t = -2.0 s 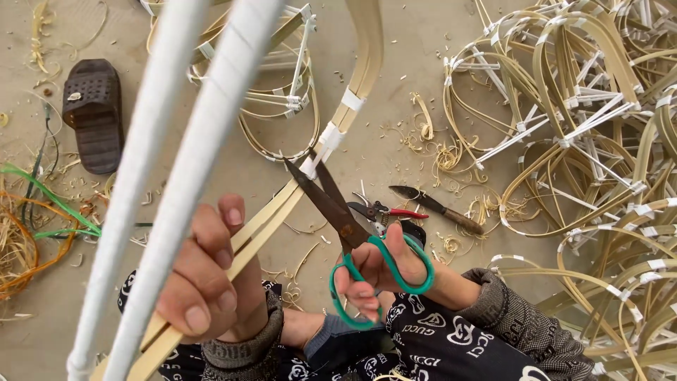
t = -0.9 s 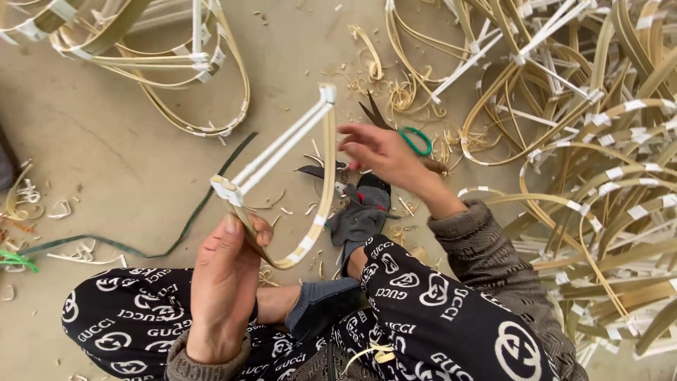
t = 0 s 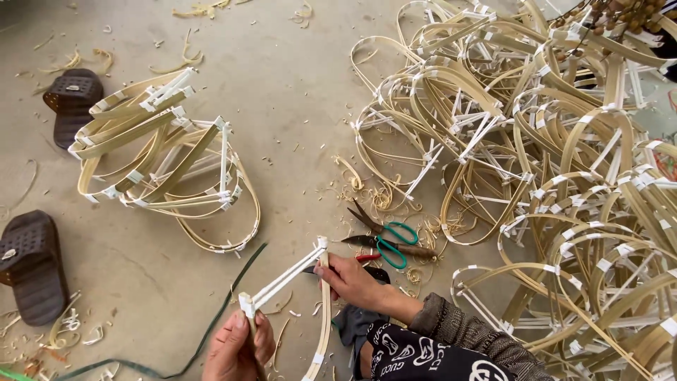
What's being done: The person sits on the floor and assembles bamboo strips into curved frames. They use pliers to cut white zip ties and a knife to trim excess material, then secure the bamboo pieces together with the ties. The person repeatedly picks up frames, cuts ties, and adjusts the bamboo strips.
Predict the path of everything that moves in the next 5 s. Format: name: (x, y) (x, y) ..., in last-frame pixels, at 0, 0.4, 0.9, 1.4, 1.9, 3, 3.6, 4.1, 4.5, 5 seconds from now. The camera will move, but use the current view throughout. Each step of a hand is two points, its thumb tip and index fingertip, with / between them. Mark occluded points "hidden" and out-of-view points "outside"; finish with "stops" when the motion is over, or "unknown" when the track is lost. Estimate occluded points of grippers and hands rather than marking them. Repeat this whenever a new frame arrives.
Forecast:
U-shaped bamboo frame with white crossbars: (288, 312) (272, 321) (294, 317) (293, 301) (294, 280) (304, 315) (282, 305) (441, 131) hidden hidden
U-shaped bamboo frame with white crossbars: (127, 153) (127, 153) (127, 153) (127, 153) (127, 153) (127, 153) (127, 153) (127, 153) (127, 153) (125, 201)
left hand: (239, 317)/(258, 322) (229, 289)/(231, 276) (265, 301)/(270, 291) (263, 307)/(266, 299) (241, 292)/(260, 285) (272, 332)/(288, 328) (222, 299)/(241, 299) (172, 269)/(178, 251) (168, 186)/(141, 168) (131, 257)/(135, 252)
right hand: (318, 270)/(318, 273) (312, 300)/(317, 305) (320, 305)/(320, 311) (317, 318)/(316, 321) (339, 263)/(335, 263) (324, 289)/(323, 287) (323, 299)/(325, 309) (437, 162)/(419, 163) (333, 253)/(324, 254) (325, 263)/(316, 265)

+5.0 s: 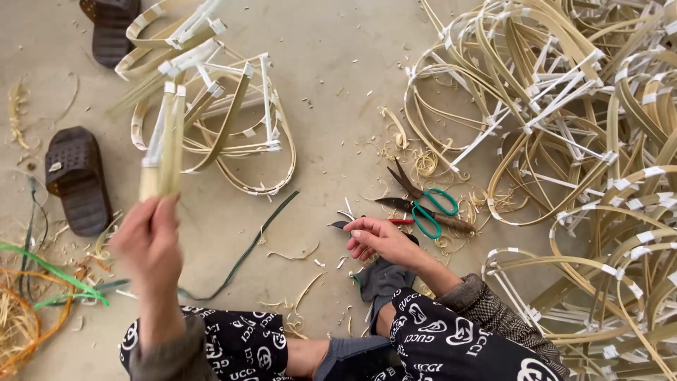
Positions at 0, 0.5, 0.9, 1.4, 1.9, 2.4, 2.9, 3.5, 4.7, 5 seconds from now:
U-shaped bamboo frame with white crossbars: (164, 143) (300, 208) (340, 238) (343, 240) (309, 247) (309, 305) (324, 336) (333, 346) (293, 323) (289, 322)
gray work glove: (383, 279) (383, 279) (383, 279) (383, 279) (383, 279) (383, 279) (383, 279) (383, 279) (377, 296) (391, 281)
left hand: (167, 200)/(172, 196) (224, 342)/(254, 334) (267, 337)/(293, 325) (305, 264)/(313, 244) (231, 208)/(237, 179) (308, 281)/(318, 268) (315, 337)/(321, 329) (321, 344)/(325, 336) (299, 309)/(312, 284) (295, 307)/(308, 281)
right hand: (356, 232)/(346, 232) (357, 212)/(337, 197) (380, 196)/(367, 193) (378, 203)/(376, 196) (374, 253)/(377, 242) (359, 261)/(353, 254) (347, 342)/(358, 352) (354, 356)/(366, 361) (375, 279)/(378, 255) (412, 286)/(404, 278)

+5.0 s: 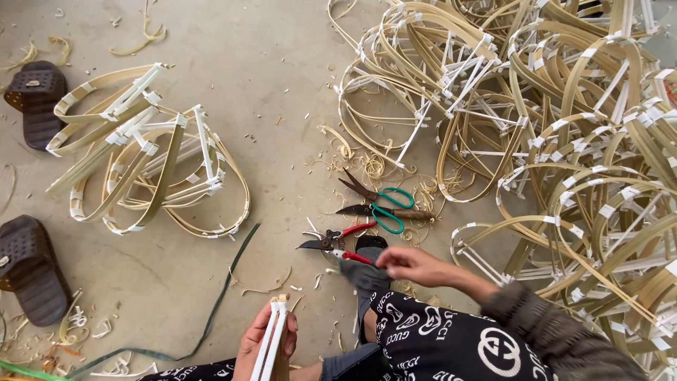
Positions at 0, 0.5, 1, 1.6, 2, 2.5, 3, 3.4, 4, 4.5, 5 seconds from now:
U-shaped bamboo frame with white crossbars: (273, 341) (283, 341) (283, 339) (301, 333) (321, 337) (319, 341) (316, 343) (319, 343) (308, 347) (271, 283) (312, 341)
red-handled pruning shears: (335, 243) (335, 243) (338, 248) (341, 248) (339, 253) (340, 255) (342, 258) (342, 259) (338, 264) (338, 233) (321, 251)
left hand: (277, 325)/(285, 296) (284, 325)/(292, 298) (287, 330)/(294, 302) (294, 287)/(298, 271) (313, 268)/(320, 255) (319, 276)/(325, 261) (319, 278)/(326, 264) (319, 276)/(326, 263) (313, 273)/(322, 262) (243, 284)/(225, 257) (316, 280)/(311, 254)
right hand: (389, 274)/(381, 269) (408, 296)/(400, 281) (353, 267)/(346, 231) (350, 261)/(351, 247) (356, 278)/(345, 248) (355, 286)/(341, 248) (361, 292)/(341, 250) (350, 279)/(343, 258) (347, 274)/(343, 261) (333, 255)/(325, 245) (315, 282)/(311, 270)

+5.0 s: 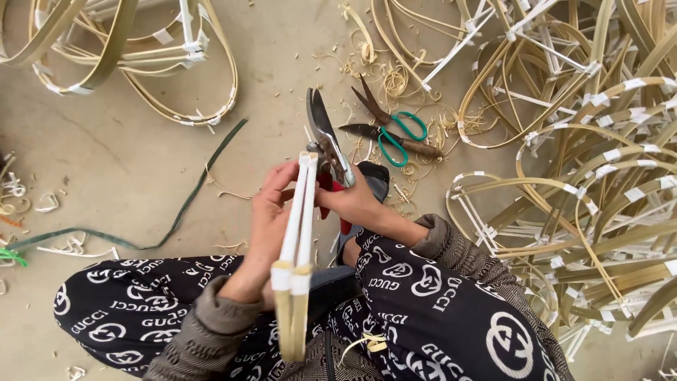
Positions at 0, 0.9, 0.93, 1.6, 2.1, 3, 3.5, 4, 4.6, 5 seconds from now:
U-shaped bamboo frame with white crossbars: (296, 254) (281, 296) (279, 295) (281, 306) (298, 243) (261, 192) (297, 143) (335, 147) (244, 130) (263, 135)
red-handled pruning shears: (333, 159) (335, 178) (344, 168) (322, 200) (330, 192) (339, 192) stops
left hand: (312, 191)/(311, 160) (275, 202)/(280, 181) (273, 202)/(279, 181) (278, 212)/(288, 191) (285, 207)/(292, 188) (214, 194)/(200, 157) (271, 253)/(269, 206) (275, 264)/(284, 240) (228, 186)/(201, 148) (236, 185)/(220, 154)
right hand: (308, 192)/(304, 178) (343, 195)/(330, 158) (346, 190)/(336, 151) (340, 217)/(319, 163) (329, 199)/(334, 188) (315, 183)/(319, 181) (330, 143)/(329, 152) (339, 140)/(334, 135) (336, 221)/(336, 186) (324, 207)/(324, 179)

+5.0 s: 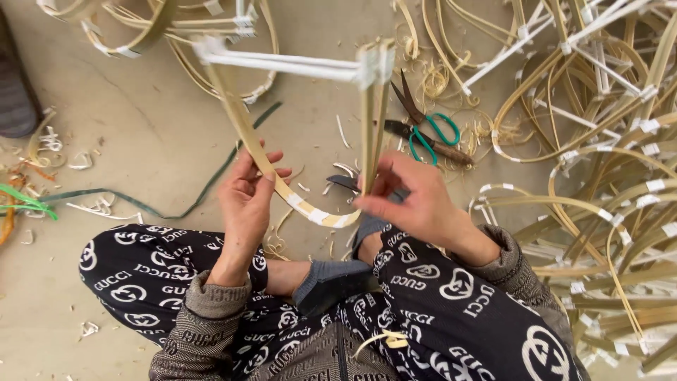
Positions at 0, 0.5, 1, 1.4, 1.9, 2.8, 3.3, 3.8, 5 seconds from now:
U-shaped bamboo frame with white crossbars: (307, 127) outside hidden hidden hidden hidden hidden hidden hidden
U-shaped bamboo frame with white crossbars: (132, 23) (132, 23) outside outside (361, 142) (316, 200) (210, 197) (264, 247) (308, 276)
U-shaped bamboo frame with white crossbars: outside outside outside outside (77, 25) (77, 25) hidden hidden hidden
red-handled pruning shears: (352, 185) (352, 185) (352, 185) (352, 185) (352, 185) (352, 185) (362, 191) (374, 189) (353, 196)
left hand: (271, 172)/(259, 141) (178, 54)/(141, 10) (112, 41)/(106, 20) (37, 138)/(51, 119) (259, 150)/(276, 124) (282, 130)/(289, 110) (263, 121)/(271, 100) (289, 176)/(301, 156) (310, 201)/(320, 182)
right hand: (360, 205)/(363, 178) (627, 54)/(614, 39) (407, 141)/(401, 126) (390, 147)/(380, 132) (390, 196)/(385, 190) (361, 287)/(328, 260) (375, 223)/(377, 171) (377, 211)/(370, 186) (366, 220)/(350, 164)

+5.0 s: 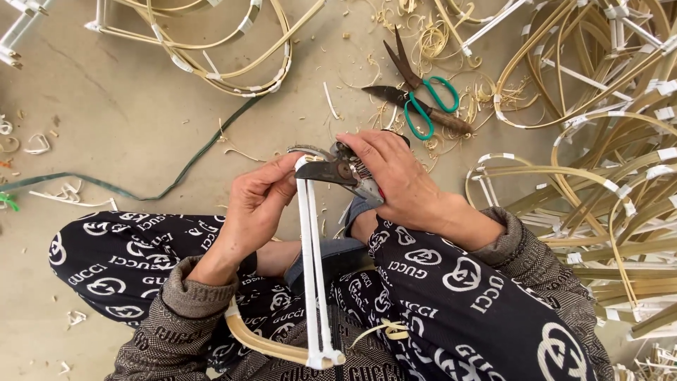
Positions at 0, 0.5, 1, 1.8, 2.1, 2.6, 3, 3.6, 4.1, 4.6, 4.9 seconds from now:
U-shaped bamboo frame with white crossbars: (296, 270) (287, 257) (324, 181) (327, 255) (305, 276) (285, 281) (282, 289) (281, 301) stops
red-handled pruning shears: (347, 173) (354, 151) (382, 108) (357, 133) (363, 144) (362, 135) stops
left hand: (299, 178)/(309, 155) (292, 171)/(301, 151) (271, 230)/(276, 171) (313, 167)/(317, 141) (311, 180)/(325, 157) (314, 192)/(324, 174) (313, 201)/(325, 183) (323, 223)/(340, 202) (323, 224)/(334, 206) (321, 224)/(337, 197) (317, 221)/(335, 197)
right hand: (361, 198)/(343, 135) (358, 163)/(362, 144) (355, 141)/(346, 123) (350, 160)/(363, 118) (354, 169)/(352, 126) (338, 198)/(339, 177) (339, 205)/(364, 195) (350, 228)/(361, 209) (350, 228)/(353, 213) (353, 229)/(358, 207) (348, 225)/(351, 208)

